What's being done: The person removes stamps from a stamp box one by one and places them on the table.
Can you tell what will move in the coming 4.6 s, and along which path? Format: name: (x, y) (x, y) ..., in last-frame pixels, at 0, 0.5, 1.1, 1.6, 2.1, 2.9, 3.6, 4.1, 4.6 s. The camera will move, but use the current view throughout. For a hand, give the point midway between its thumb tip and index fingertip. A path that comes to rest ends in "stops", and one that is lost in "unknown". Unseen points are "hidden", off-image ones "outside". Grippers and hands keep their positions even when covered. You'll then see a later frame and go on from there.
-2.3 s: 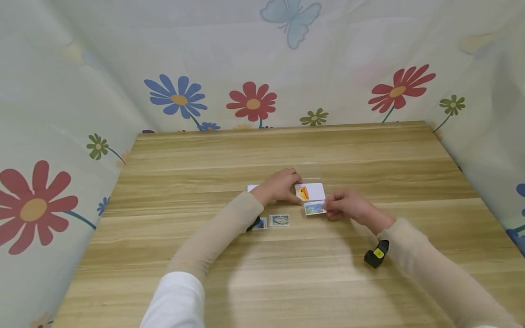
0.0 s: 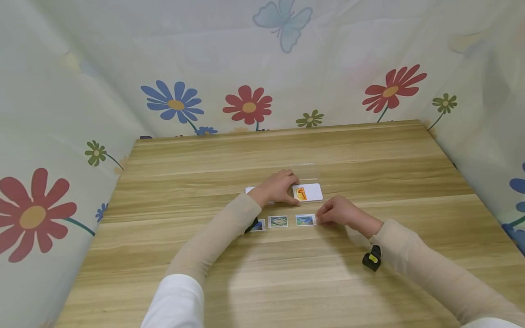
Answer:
right hand: (310, 217) (312, 202) (300, 189) (293, 190) (291, 191) (292, 192) (292, 191) (293, 189) (296, 186)

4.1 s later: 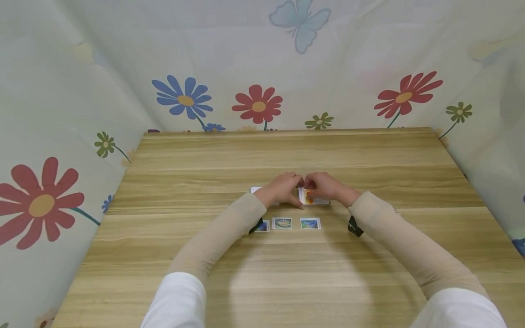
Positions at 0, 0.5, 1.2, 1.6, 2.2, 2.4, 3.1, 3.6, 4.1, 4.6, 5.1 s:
orange-yellow postage stamp: (309, 196) (312, 197) (319, 200) (330, 209) (335, 221) stops
right hand: (301, 192) (304, 189) (318, 196) (329, 207) (333, 219) (334, 220) (336, 220) (336, 204) (327, 183) (314, 172) (304, 171)

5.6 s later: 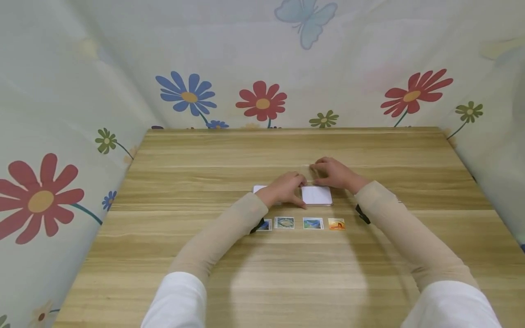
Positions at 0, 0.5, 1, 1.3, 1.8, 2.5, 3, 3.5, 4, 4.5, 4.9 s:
clear plastic box lid: (314, 173) (314, 173) (315, 172) (316, 171) (318, 179) (317, 192) stops
right hand: (306, 174) (307, 175) (310, 174) (314, 173) (315, 181) (311, 192) (309, 194) (308, 195) (308, 195) (317, 194) (318, 195)

